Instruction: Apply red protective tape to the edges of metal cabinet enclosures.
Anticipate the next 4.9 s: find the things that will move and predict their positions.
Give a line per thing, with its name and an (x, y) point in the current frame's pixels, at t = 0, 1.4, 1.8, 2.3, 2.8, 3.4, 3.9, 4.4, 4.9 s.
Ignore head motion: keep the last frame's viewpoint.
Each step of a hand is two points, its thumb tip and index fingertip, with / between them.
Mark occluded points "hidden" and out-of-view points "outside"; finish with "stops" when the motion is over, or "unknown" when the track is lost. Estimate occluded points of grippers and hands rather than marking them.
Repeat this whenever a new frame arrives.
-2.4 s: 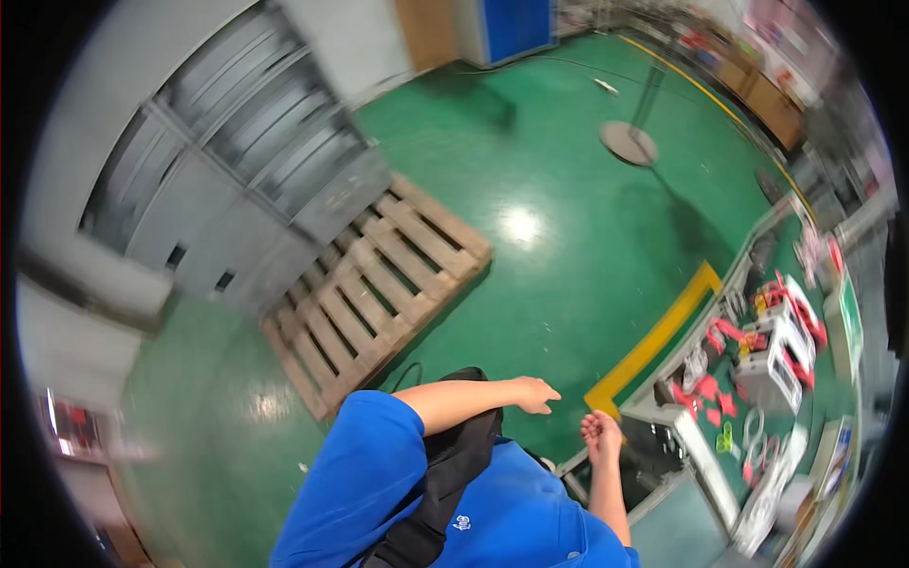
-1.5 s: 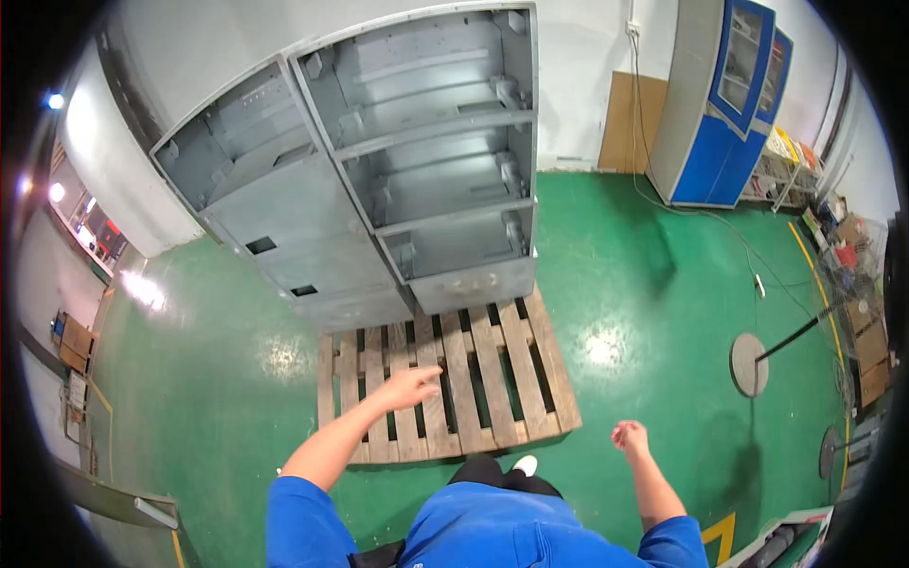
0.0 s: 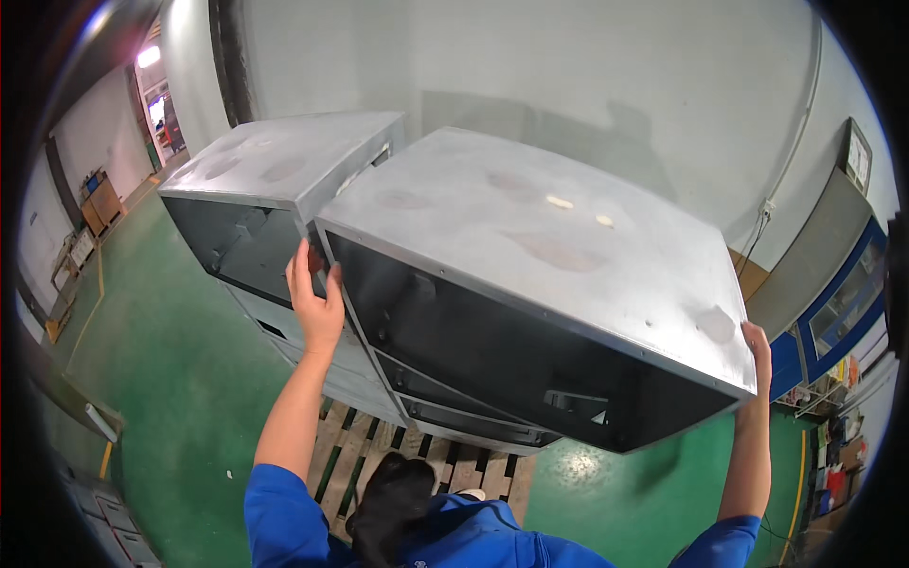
grey metal cabinet enclosure: (533, 284) outside hidden hidden hidden hidden hidden hidden hidden
left hand: (330, 267)/(308, 240) (655, 556)/(663, 552) unknown

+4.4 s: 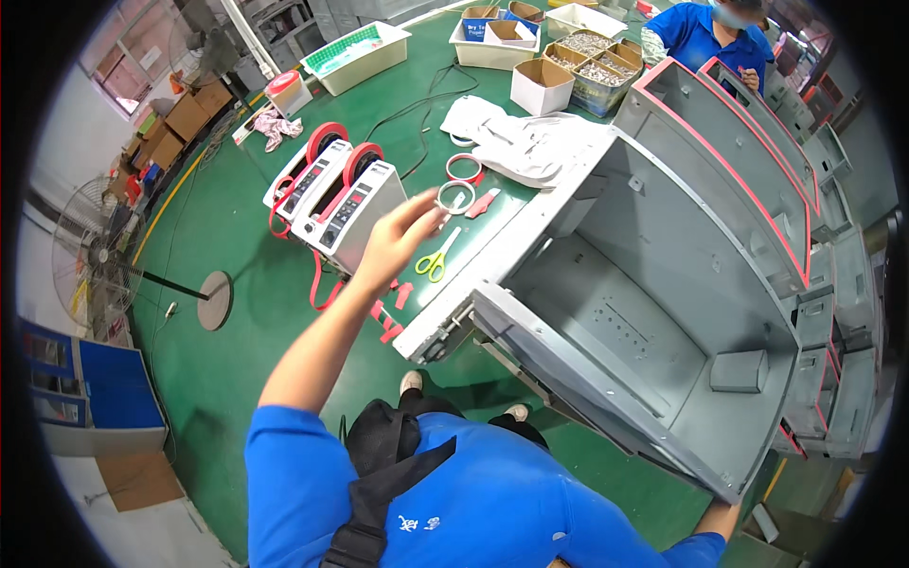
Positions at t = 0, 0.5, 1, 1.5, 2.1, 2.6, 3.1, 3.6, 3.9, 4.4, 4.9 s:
long red tape strip: (280, 210) (280, 210) (280, 210) (284, 211) (250, 264) (238, 263) (258, 255) (278, 278) (364, 395) (497, 559) (521, 501)
left hand: (441, 221)/(447, 200) (374, 394)/(391, 390) (327, 266)/(324, 257) (290, 223)/(286, 216) (262, 264)/(267, 261) (247, 260)/(252, 256) (277, 282)/(281, 274) (293, 321)/(291, 314) (340, 391)/(351, 380) (361, 457)/(372, 460) (393, 413)/(394, 403)
right hand: (768, 429)/(762, 416) (462, 452)/(459, 456) (364, 330)/(369, 324) (366, 356)/(371, 352) (314, 295)/(318, 285) (291, 245)/(298, 240) (274, 302)/(279, 304) (298, 327)/(298, 309) (386, 387)/(376, 376) outside/(668, 565) (673, 555)/(678, 548)

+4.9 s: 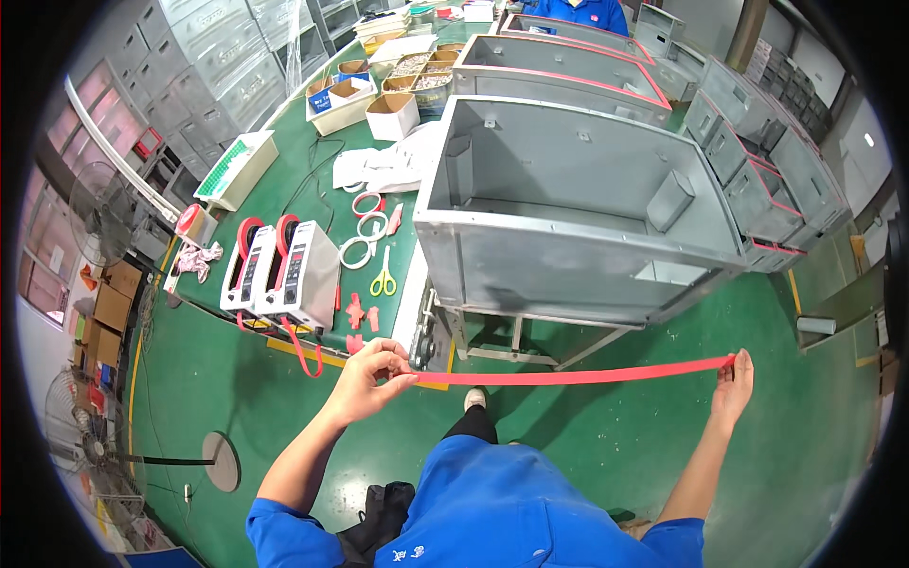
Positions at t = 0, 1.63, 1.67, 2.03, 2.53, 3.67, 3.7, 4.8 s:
long red tape strip: (568, 378) (633, 226) (632, 226) (628, 229) (639, 230) (418, 479) (403, 467) (350, 392)
red-handled scraper: (395, 219) (395, 219) (395, 219) (395, 219) (395, 219) (395, 219) (395, 219) (370, 281)
left hand: (412, 380)/(409, 371) (386, 203)/(386, 205) (386, 202)/(386, 206) (375, 201)/(375, 207) (385, 183)/(386, 190) outside outside/(266, 567) (196, 486)/(181, 472)
right hand: (743, 356)/(742, 350) (762, 245)/(761, 246) (761, 243)/(759, 244) (756, 246)/(751, 250) (760, 256)/(756, 256) (429, 351)/(428, 351) (414, 344)/(414, 343) (374, 292)/(381, 282)

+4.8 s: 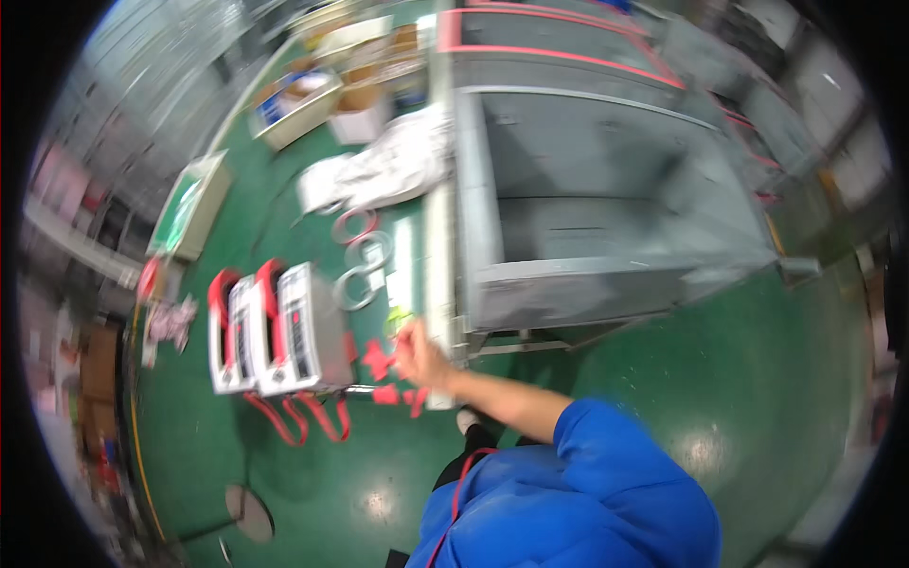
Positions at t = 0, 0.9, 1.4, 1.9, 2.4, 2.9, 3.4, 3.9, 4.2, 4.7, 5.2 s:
long red tape strip: (456, 504) (657, 437) (673, 419) (675, 421) (679, 410) (687, 406) (687, 412) (688, 420) (695, 407) stops
red-handled scraper: (399, 335) (765, 263) (758, 267) (766, 261) (761, 269) (761, 270) (770, 263) (766, 258) (762, 248) (758, 262) (753, 257)
left hand: outside outside/(542, 563) (611, 551)/(593, 544) (620, 548)/(603, 543) (637, 521)/(620, 519) (654, 508)/(637, 509) (649, 517)/(627, 518) (650, 512)/(640, 507) (658, 508)/(648, 504) (658, 505)/(646, 501) (676, 493)/(666, 488)
right hand: (400, 341)/(405, 326) (759, 267)/(761, 272) (756, 266)/(756, 269) (764, 267)/(763, 270) (764, 271)/(764, 273) (765, 269)/(767, 274) (772, 265)/(767, 269) (773, 247)/(764, 261) (770, 238)/(762, 255) (767, 246)/(758, 260) (764, 243)/(757, 256)

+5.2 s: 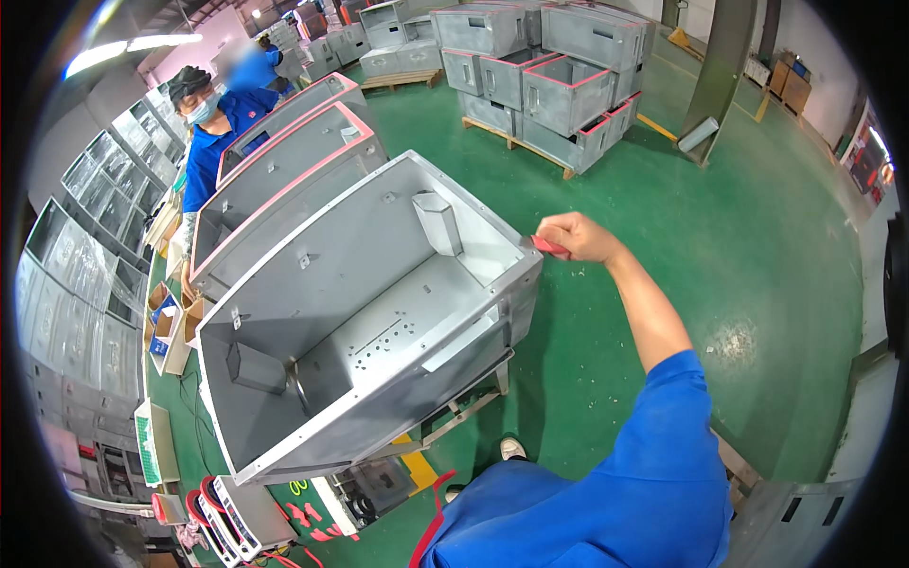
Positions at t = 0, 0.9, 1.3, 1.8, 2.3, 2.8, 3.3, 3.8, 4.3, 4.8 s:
long red tape strip: (433, 525) (433, 551) outside outside (312, 552) (353, 452) (383, 358) (382, 338) (395, 356) (396, 368)
red-handled scraper: (547, 246) (579, 267) (370, 504) (288, 494) (288, 494) (288, 494) (288, 494) (288, 494) hidden hidden
left hand: outside outside outside outside (207, 561)/(206, 563) (197, 510)/(200, 506) (209, 487)/(210, 484) (205, 482)/(209, 480) (214, 483)/(217, 482) (217, 483)/(217, 481)
right hand: (537, 229)/(543, 247) (562, 262)/(570, 273) (346, 511)/(355, 511) outside (489, 490)/(487, 487) (553, 330)/(556, 328) (533, 233)/(532, 232) (529, 208)/(534, 214) (536, 234)/(544, 235) (532, 246)/(539, 246)

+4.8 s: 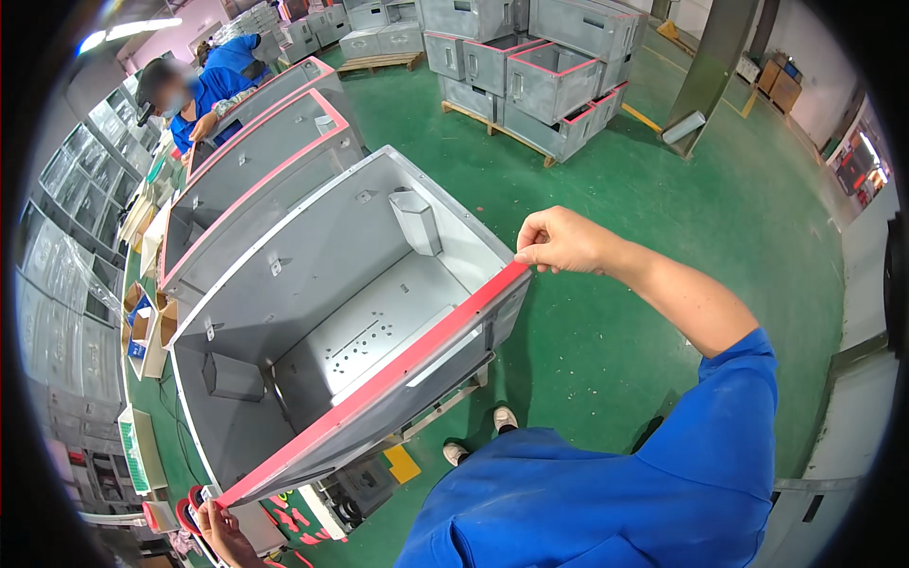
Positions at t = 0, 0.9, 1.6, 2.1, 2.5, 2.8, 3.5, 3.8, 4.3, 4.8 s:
long red tape strip: (376, 386) (383, 385) (383, 385) (382, 386) (384, 391) (381, 395) (358, 409) (353, 411) (353, 413) (336, 423)
left hand: (205, 501)/(205, 498) (212, 502)/(215, 500) (208, 501)/(207, 500) (211, 504)/(210, 503) (212, 505)/(212, 506) (217, 505)/(215, 506) (222, 501)/(222, 502) stops
right hand: (519, 259)/(526, 257) (519, 265)/(526, 266) (520, 265)/(527, 265) (526, 257)/(526, 252) (522, 257)/(525, 262) (526, 258)/(529, 260) (532, 253)/(534, 254) (529, 252)/(531, 237) (452, 353)/(435, 332) (431, 385)/(402, 358)

